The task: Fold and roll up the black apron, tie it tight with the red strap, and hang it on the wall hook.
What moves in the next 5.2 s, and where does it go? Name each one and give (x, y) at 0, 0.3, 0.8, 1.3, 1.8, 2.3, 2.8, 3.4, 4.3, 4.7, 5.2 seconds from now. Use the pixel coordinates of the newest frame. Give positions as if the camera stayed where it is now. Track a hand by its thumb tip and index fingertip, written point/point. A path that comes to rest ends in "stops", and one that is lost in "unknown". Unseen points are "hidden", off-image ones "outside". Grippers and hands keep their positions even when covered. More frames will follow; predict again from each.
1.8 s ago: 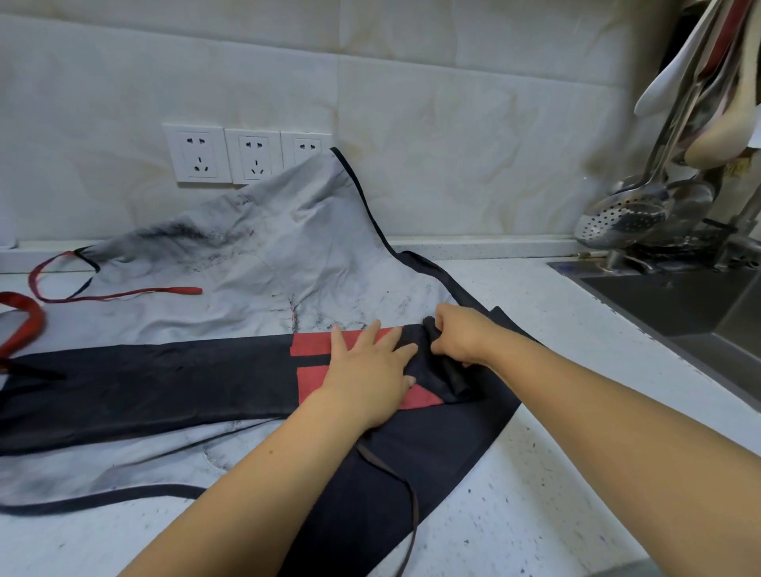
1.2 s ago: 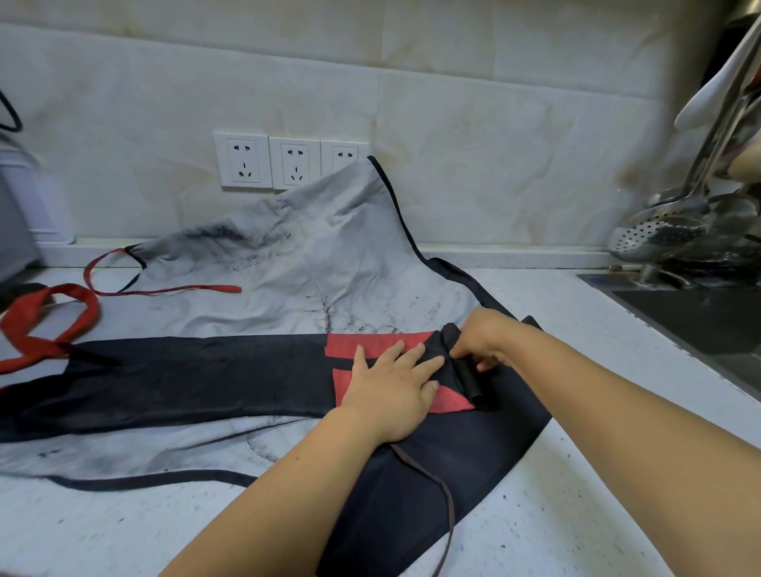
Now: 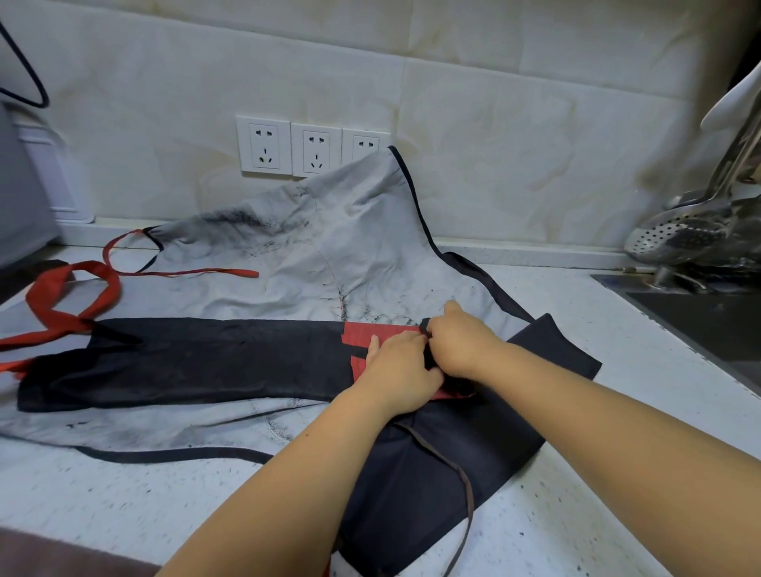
black apron with red straps: (268, 360) (267, 360) (262, 359) (257, 360) (256, 359) (247, 353) (231, 358) (214, 360) (329, 354) stops
left hand: (441, 366)/(437, 353) (449, 357)/(432, 355) (444, 382)/(431, 329) (401, 362)/(410, 354) (419, 376)/(401, 320) (355, 362)/(352, 341) (337, 362)/(346, 339) (353, 351)/(343, 358) (321, 357)/(322, 330) stops
right hand: (441, 336)/(437, 341) (428, 348)/(434, 342) (422, 337)/(418, 336) (407, 346)/(418, 341) (394, 342)/(394, 339) (378, 354)/(389, 345) (355, 348)/(370, 350) (329, 339)/(331, 339) (377, 333)/(383, 327) (366, 344)/(389, 321) (362, 333)/(361, 331)

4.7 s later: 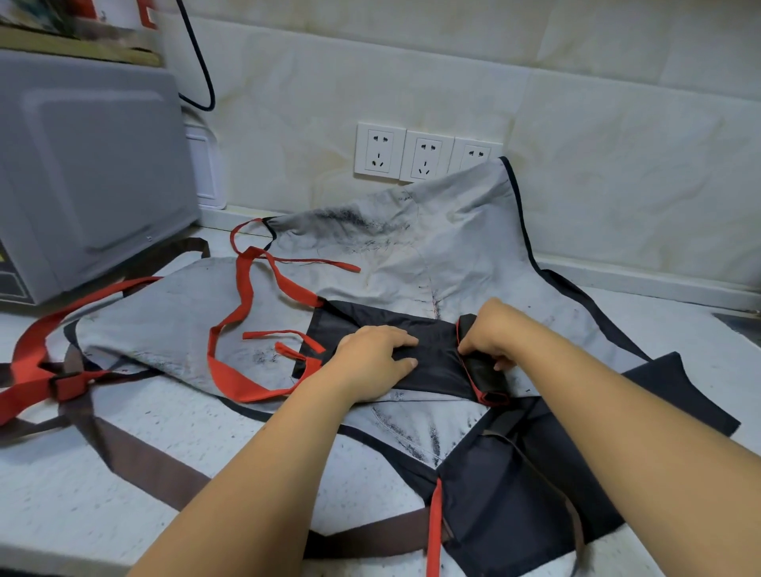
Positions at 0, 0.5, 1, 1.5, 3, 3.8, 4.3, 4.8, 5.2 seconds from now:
black apron with red straps: (426, 355) (426, 356) (407, 352) (412, 355) (385, 359) (390, 342) (404, 357) (373, 362) (365, 350)
left hand: (417, 354)/(418, 331) (416, 358)/(419, 332) (335, 316)/(347, 326) (382, 363)/(364, 358) (323, 354)/(341, 357) (494, 470)/(452, 419) (385, 387)/(379, 374) (339, 373)/(352, 350) (392, 382)/(389, 356)
right hand: (461, 351)/(485, 333) (460, 340)/(460, 338) (452, 342)/(464, 311) (440, 346)/(464, 324) (442, 348)/(444, 318) (451, 357)/(463, 341) (424, 360)/(470, 378) (397, 379)/(435, 394) (375, 320)/(400, 334)

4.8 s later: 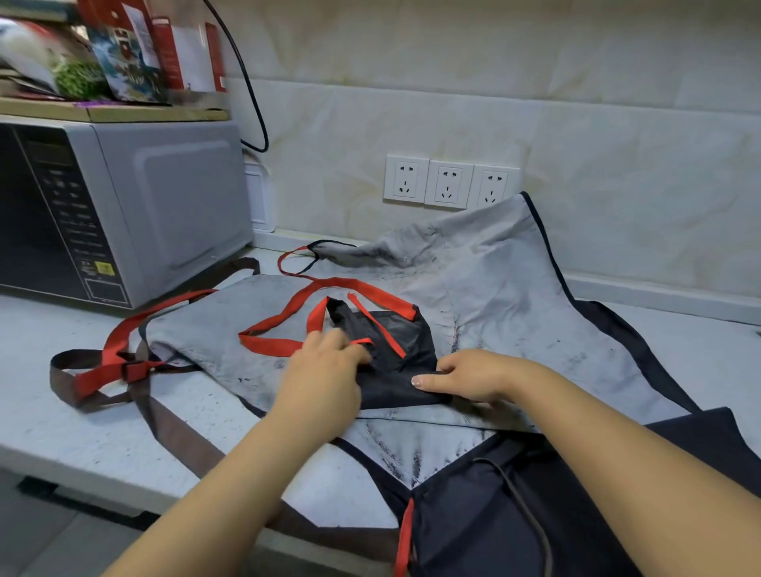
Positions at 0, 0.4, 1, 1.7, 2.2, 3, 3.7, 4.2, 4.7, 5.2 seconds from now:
black apron with red straps: (390, 363) (385, 353) (391, 352) (397, 351) (370, 350) (370, 349) (379, 343) (387, 338) stops
left hand: (360, 370)/(372, 352) (405, 380)/(405, 358) (397, 363)/(395, 360) (393, 352)/(391, 353) (341, 342)/(348, 341) (302, 354)/(314, 362) (382, 358)/(386, 332) (371, 318)/(375, 306) (366, 316)/(366, 306) (382, 310)/(373, 313)
right hand: (410, 377)/(445, 394) (394, 327)/(416, 340) (468, 322)/(465, 330) (484, 360)/(487, 356) (396, 363)/(391, 347) (392, 365)/(390, 348) (393, 355)/(395, 342) (416, 334)/(418, 318) (418, 336)/(421, 318) (413, 339)/(406, 318)

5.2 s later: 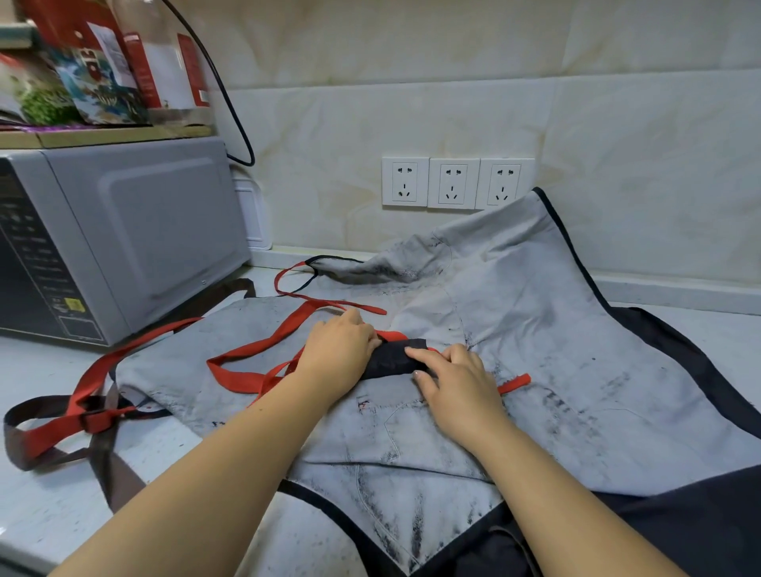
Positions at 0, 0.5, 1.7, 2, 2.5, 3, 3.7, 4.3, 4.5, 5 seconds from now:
black apron with red straps: (386, 358) (417, 360) (368, 293) (336, 288) (441, 304) (446, 328) (461, 346) (456, 362) (457, 370) (461, 363)
left hand: (381, 332)/(373, 334) (418, 362)/(414, 343) (376, 282)/(375, 283) (341, 278)/(334, 275) (448, 294)/(459, 297) (441, 308)/(470, 320) (458, 313)/(493, 351) (462, 333)/(489, 374) (466, 336)/(493, 379) (454, 319)/(477, 357)
right hand: (417, 365)/(409, 340) (494, 328)/(501, 308) (407, 359)/(398, 366) (421, 354)/(417, 377) (466, 329)/(463, 333) (459, 352)/(453, 343) (466, 358)/(477, 354) (499, 348)/(514, 264) (496, 334)/(482, 308) (482, 347)/(477, 362)

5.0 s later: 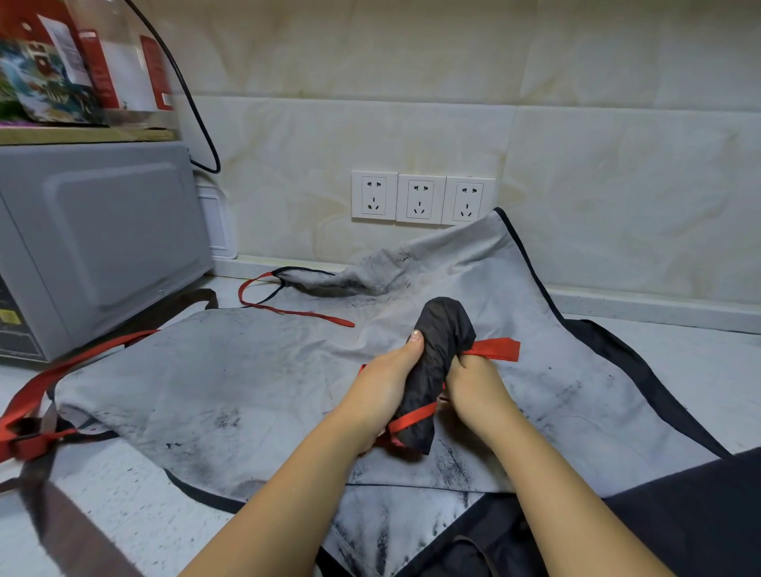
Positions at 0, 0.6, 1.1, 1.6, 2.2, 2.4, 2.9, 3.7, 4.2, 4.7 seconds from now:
black apron with red straps: (428, 375) (433, 379) (447, 406) (445, 411) (450, 412) (467, 422) (457, 436) (442, 430) (444, 420) (451, 406)
left hand: (421, 332)/(443, 369) (413, 336)/(405, 386) (454, 384)/(448, 366) (448, 391)/(442, 359) (455, 368)/(467, 361) (457, 362)/(471, 363) (457, 358)/(477, 372) (444, 385)/(454, 372) (458, 388)/(452, 380) (437, 378)/(433, 384)
right hand: (448, 359)/(443, 374) (443, 377)/(453, 399) (452, 408)/(455, 396) (461, 398)/(451, 386) (462, 371)/(463, 377) (469, 364)/(468, 376) (466, 367)/(467, 369) (460, 390)/(441, 375) (467, 391)/(467, 388) (501, 373)/(483, 376)

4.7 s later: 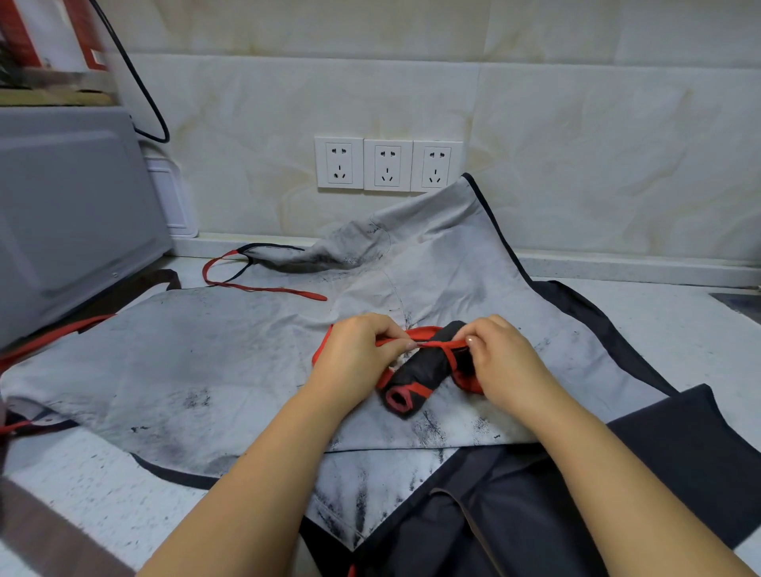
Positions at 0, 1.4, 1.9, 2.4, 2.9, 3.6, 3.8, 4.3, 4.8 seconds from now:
black apron with red straps: (424, 369) (413, 379) (409, 394) (415, 390) (411, 384) (414, 390) (425, 388) (419, 381) (418, 381)
left hand: (409, 342)/(406, 348) (388, 309)/(394, 332) (433, 371)/(441, 354) (435, 350)/(446, 356) (420, 342)/(428, 351) (417, 370)/(425, 355) (417, 356)/(430, 346) (425, 349)/(417, 354) (418, 349)/(410, 363)
right hand: (472, 334)/(454, 338) (440, 351)/(470, 373) (431, 346)/(428, 372) (442, 344)/(429, 326) (444, 347)/(446, 358) (446, 349)/(418, 336) (440, 344)/(417, 335) (442, 353)/(430, 354) (444, 357)/(440, 357)

